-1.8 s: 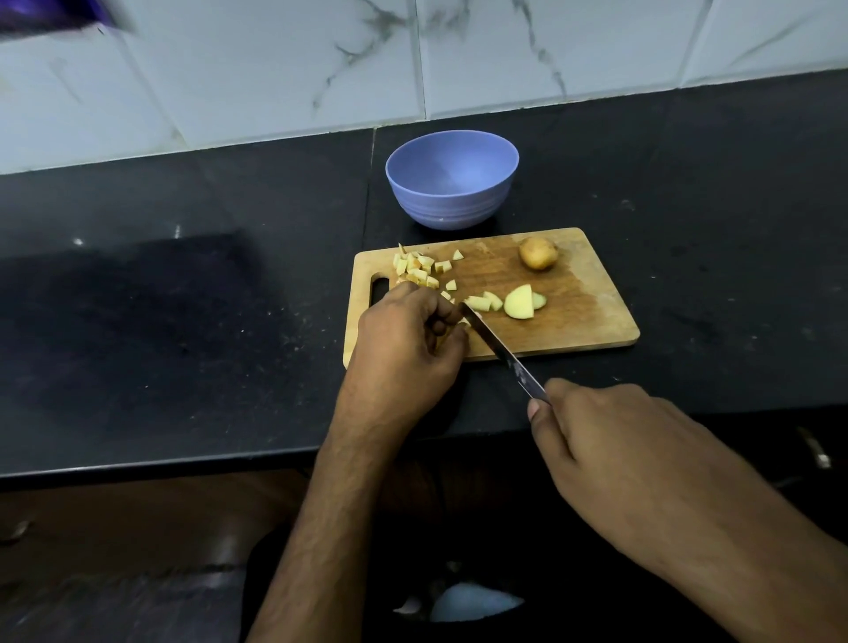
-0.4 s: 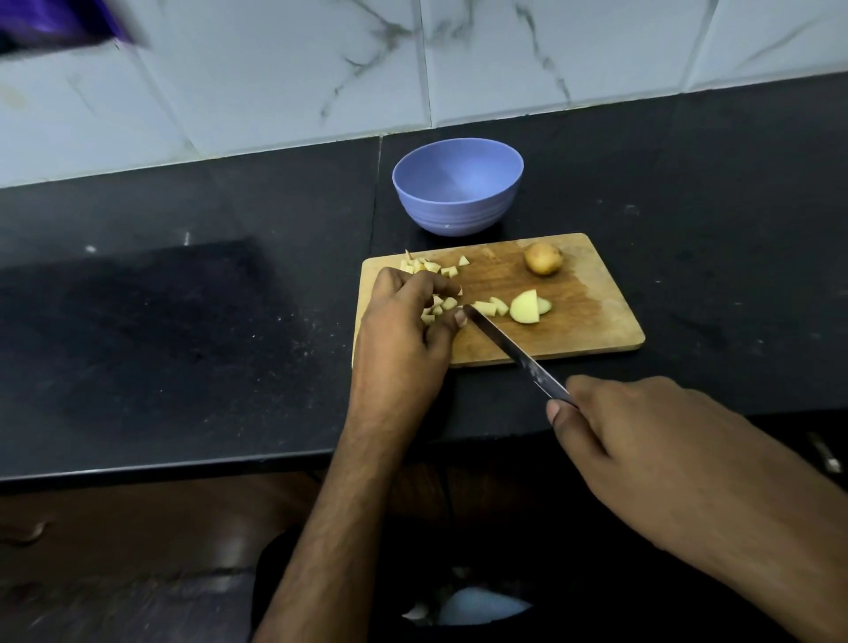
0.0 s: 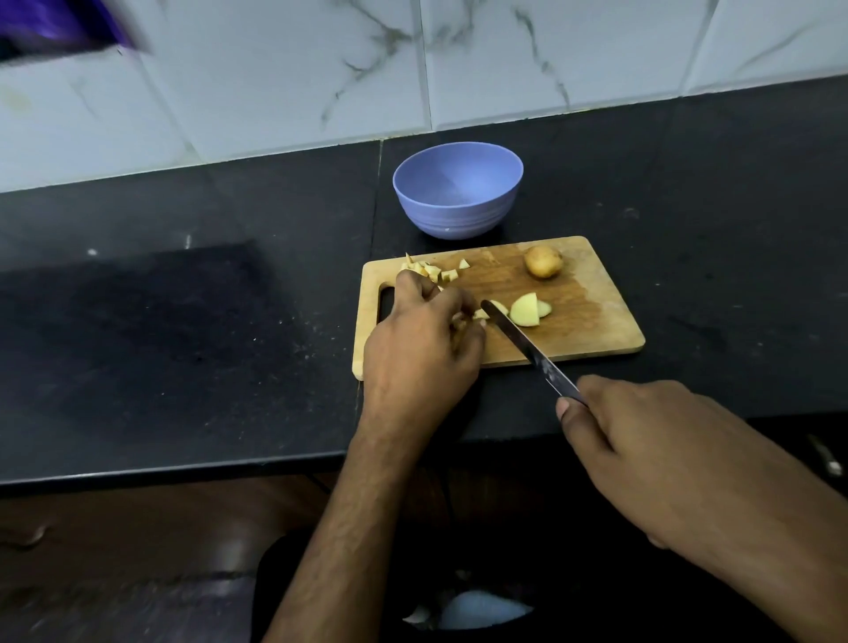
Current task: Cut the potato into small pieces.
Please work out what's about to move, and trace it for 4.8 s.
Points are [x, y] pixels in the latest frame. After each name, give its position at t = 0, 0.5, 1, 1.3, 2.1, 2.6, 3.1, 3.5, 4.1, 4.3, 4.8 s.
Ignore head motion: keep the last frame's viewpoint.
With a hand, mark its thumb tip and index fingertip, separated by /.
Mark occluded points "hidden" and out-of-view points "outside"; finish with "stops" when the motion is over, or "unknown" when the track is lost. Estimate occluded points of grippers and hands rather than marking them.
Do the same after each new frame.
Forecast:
steel kitchen knife: [539, 359] [531, 356] [537, 367] [561, 365] [561, 358] [538, 356] [532, 351] [554, 371] [587, 358] [614, 350] [621, 348]
left hand: [486, 315]/[476, 294] [481, 317]/[466, 314] [470, 318]/[467, 285] [495, 315]/[483, 301] [494, 308]/[471, 308] [492, 315]/[479, 311] [491, 316]/[482, 317] [491, 315]/[492, 291] [494, 303]/[477, 304] [539, 308]/[511, 274] [540, 319]/[523, 306]
right hand: [552, 380]/[586, 425] [544, 377]/[573, 421] [557, 385]/[589, 428] [574, 397]/[614, 449] [580, 384]/[613, 430] [550, 382]/[586, 425] [550, 376]/[576, 413] [574, 395]/[611, 440] [603, 377]/[644, 428] [626, 369]/[662, 423] [637, 375]/[677, 428]

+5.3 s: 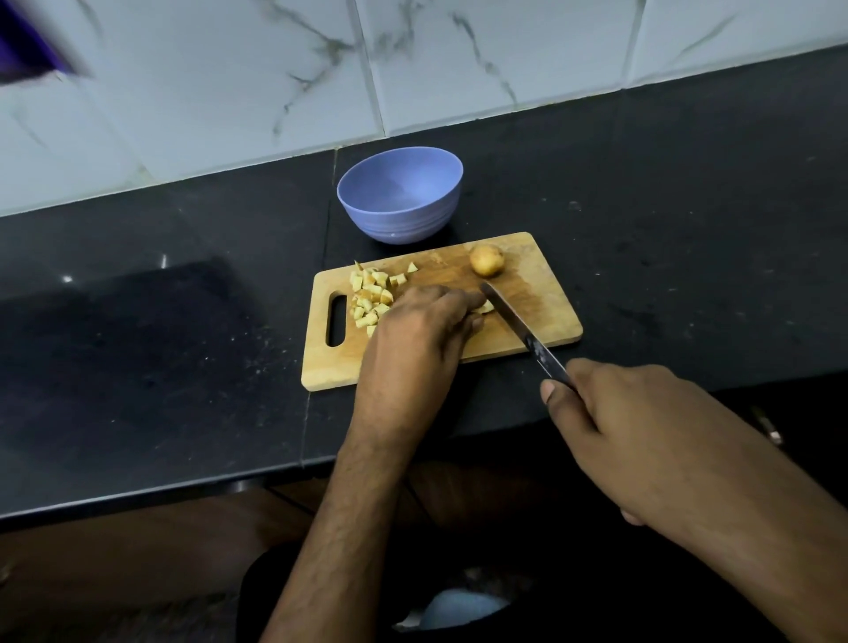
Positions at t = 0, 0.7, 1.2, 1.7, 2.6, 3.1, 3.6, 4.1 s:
steel kitchen knife: [530, 339] [500, 346] [487, 345] [502, 360] [483, 373] [480, 359] [473, 363] [465, 361]
left hand: [479, 316]/[480, 296] [455, 320]/[454, 316] [452, 324]/[457, 322] [447, 320]/[446, 323] [432, 320]/[432, 318] [436, 335]/[429, 300] [428, 329]/[430, 312] [419, 331]/[426, 316]
right hand: [540, 365]/[573, 410] [512, 367]/[547, 410] [499, 364]/[521, 403] [518, 381]/[555, 426] [504, 390]/[531, 426] [495, 374]/[518, 410] [487, 381]/[511, 414] [482, 387]/[508, 423]

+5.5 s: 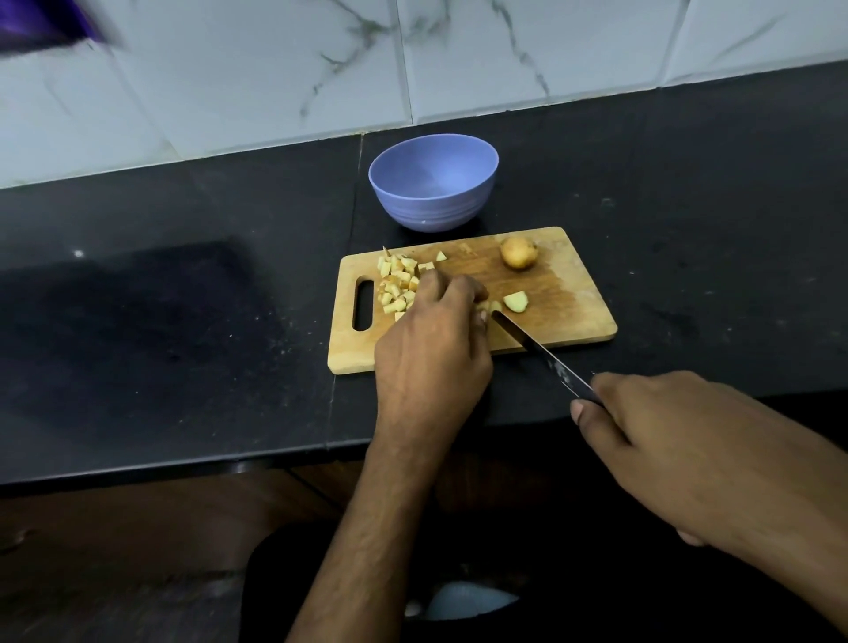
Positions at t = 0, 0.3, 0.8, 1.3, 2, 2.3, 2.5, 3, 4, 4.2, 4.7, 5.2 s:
steel kitchen knife: [547, 357] [540, 351] [535, 340] [512, 347] [534, 361] [543, 339] [535, 338] [545, 331] [537, 334] [533, 340] [554, 357] [554, 353]
left hand: [489, 302]/[483, 286] [470, 311]/[486, 282] [469, 324]/[471, 303] [461, 319]/[467, 303] [461, 323]/[464, 276] [500, 317]/[480, 293] [479, 308]/[467, 297] [463, 282]/[462, 273] [489, 307]/[494, 304] [489, 305]/[491, 303] [480, 313]/[484, 287] [485, 303]/[495, 296]
right hand: [567, 377]/[614, 422] [554, 375]/[593, 415] [547, 367]/[584, 410] [522, 367]/[559, 409] [553, 386]/[594, 429] [559, 360]/[595, 401] [553, 362]/[589, 405] [554, 355]/[574, 394] [553, 354]/[571, 391] [554, 360]/[582, 396] [568, 375]/[610, 417] [560, 374]/[605, 419]

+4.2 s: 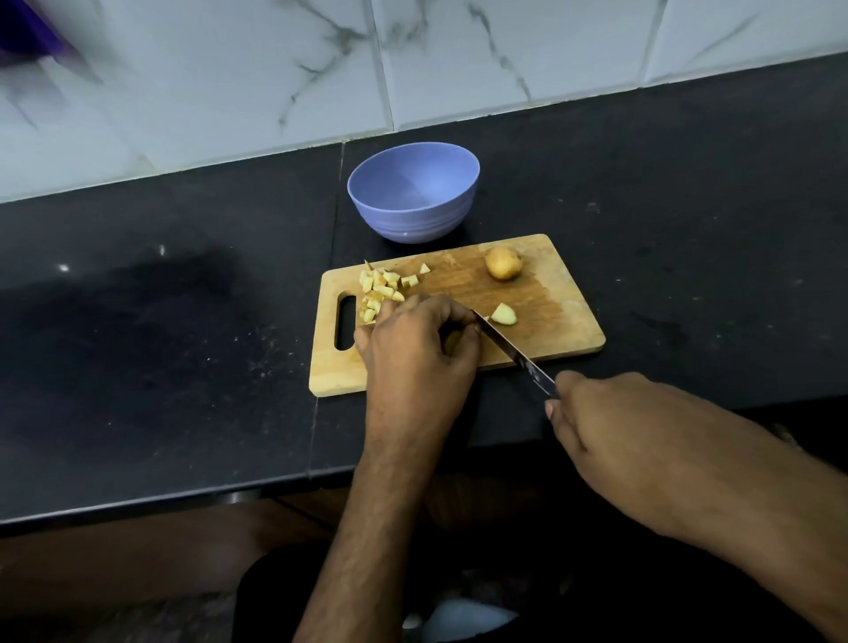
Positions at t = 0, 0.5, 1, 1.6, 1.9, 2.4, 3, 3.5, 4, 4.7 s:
steel kitchen knife: [519, 358] [540, 376] [541, 373] [547, 351] [529, 345] [555, 338] [538, 343] [536, 349] [545, 364] [538, 343]
left hand: [474, 319]/[476, 317] [465, 328]/[468, 302] [470, 318]/[480, 310] [467, 310]/[469, 307] [442, 296]/[449, 281] [521, 315]/[498, 301] [496, 311]/[493, 304] [488, 318]/[497, 311] [467, 305]/[469, 300] [479, 310]/[481, 303]
right hand: [541, 377]/[571, 416] [556, 394]/[600, 440] [548, 394]/[595, 441] [556, 368]/[594, 417] [541, 368]/[556, 398] [569, 359]/[589, 398] [552, 363]/[584, 407] [557, 377]/[587, 411] [568, 402]/[602, 428] [552, 366]/[581, 412]

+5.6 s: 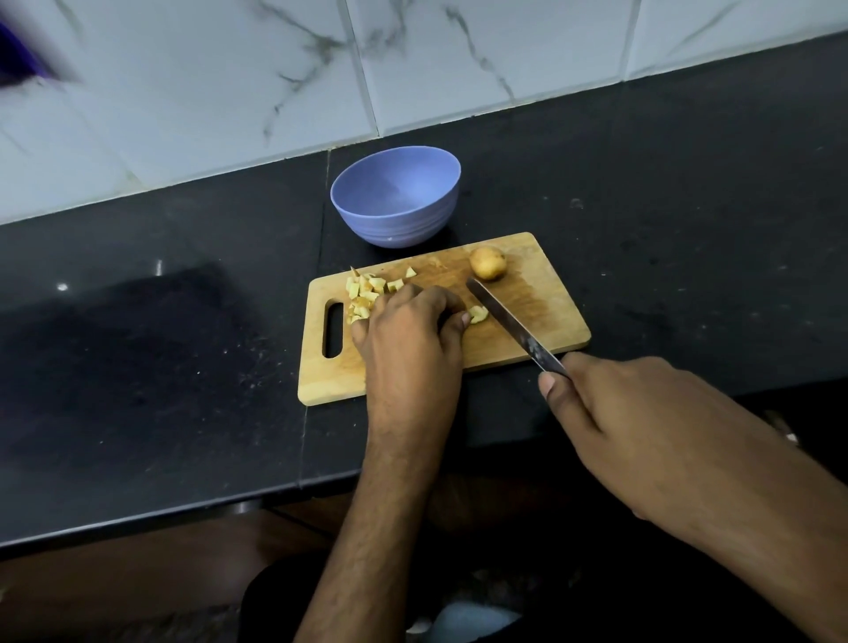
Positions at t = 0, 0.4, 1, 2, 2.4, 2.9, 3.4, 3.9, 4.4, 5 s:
steel kitchen knife: [521, 334] [508, 343] [508, 356] [530, 351] [486, 347] [410, 246] [379, 297] [431, 249] [448, 256] [449, 260]
pile of diced potato: [366, 292] [366, 292] [366, 292] [366, 292] [412, 320] [413, 316] [402, 315] [392, 313] [383, 309] [394, 311]
left hand: [464, 304]/[462, 301] [445, 307]/[445, 306] [423, 314]/[442, 289] [446, 310]/[451, 278] [392, 298]/[402, 289] [390, 289]/[378, 265] [384, 309]/[369, 284] [399, 285]/[383, 277] [403, 344]/[396, 338] [392, 300]/[391, 297]
right hand: [539, 357]/[551, 395] [521, 364]/[540, 400] [525, 374]/[564, 417] [542, 371]/[571, 409] [507, 366]/[536, 397] [407, 277]/[454, 292] [378, 322]/[424, 307] [463, 283]/[478, 285] [476, 285]/[490, 296] [478, 288]/[491, 297]

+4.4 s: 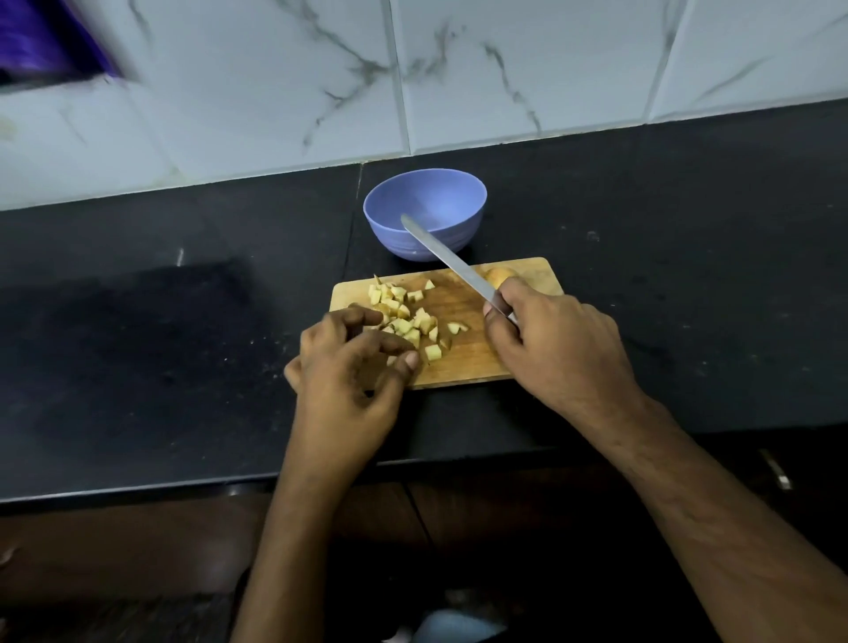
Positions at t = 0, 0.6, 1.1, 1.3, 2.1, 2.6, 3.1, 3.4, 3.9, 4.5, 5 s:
steel kitchen knife: [468, 274] [469, 278] [469, 274] [472, 273] [525, 243] [523, 248] [540, 298] [539, 314] [526, 316] [527, 326] [522, 327]
whole unpeeled potato: [501, 278] [501, 278] [501, 278] [501, 278] [504, 283] [490, 312] stops
left hand: [420, 351]/[413, 345] [411, 310]/[411, 307] [427, 303]/[417, 298] [473, 325]/[437, 290] [507, 288]/[501, 253] [501, 324]/[502, 283] [500, 321]/[494, 291] [494, 316]/[492, 298] [494, 313]/[491, 294] [495, 316]/[485, 294] [492, 314]/[493, 307]
right hand: [492, 304]/[504, 315] [493, 306]/[504, 316] [495, 305]/[502, 315] [497, 303]/[501, 312] [526, 276]/[522, 298] [526, 272]/[529, 298] [530, 317]/[544, 327] [542, 340]/[546, 364] [537, 346]/[538, 369] [542, 356]/[537, 370] [537, 363]/[537, 367]

